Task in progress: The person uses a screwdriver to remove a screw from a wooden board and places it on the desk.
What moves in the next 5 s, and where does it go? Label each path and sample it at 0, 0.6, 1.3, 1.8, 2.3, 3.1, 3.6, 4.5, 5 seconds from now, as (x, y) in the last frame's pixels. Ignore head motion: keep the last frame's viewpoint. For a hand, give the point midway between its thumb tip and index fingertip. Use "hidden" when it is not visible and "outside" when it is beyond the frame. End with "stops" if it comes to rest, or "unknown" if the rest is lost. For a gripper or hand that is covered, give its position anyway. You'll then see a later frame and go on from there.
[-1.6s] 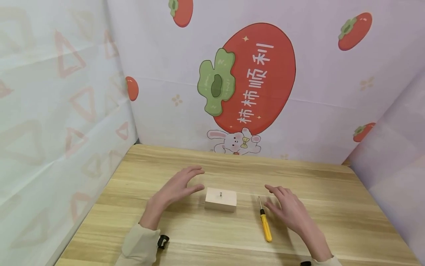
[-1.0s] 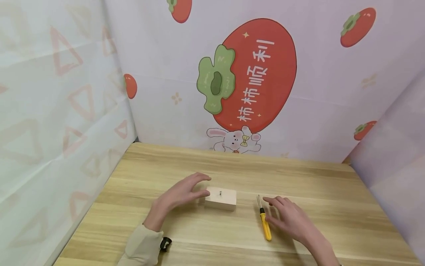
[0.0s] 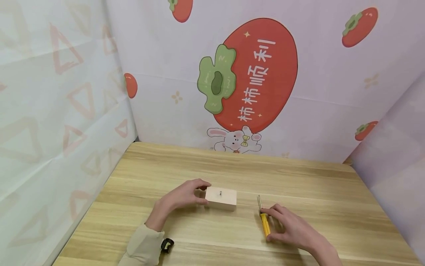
yellow-handled screwdriver: (264, 221) (265, 222) (266, 218) (267, 217) (262, 212) (265, 207) (261, 195) (235, 179) (227, 177)
right hand: (263, 227) (263, 236) (266, 230) (264, 228) (264, 224) (264, 210) (259, 197) (234, 179) (225, 176)

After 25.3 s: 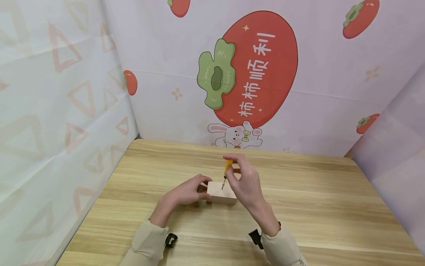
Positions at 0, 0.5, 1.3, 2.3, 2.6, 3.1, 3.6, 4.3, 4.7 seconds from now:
yellow-handled screwdriver: (227, 168) (226, 169) (231, 170) (251, 173) (256, 175) (261, 179) (263, 182) (263, 187) (263, 193)
right hand: (226, 163) (224, 164) (233, 165) (254, 172) (258, 176) (263, 181) (265, 185) (266, 192) (265, 199)

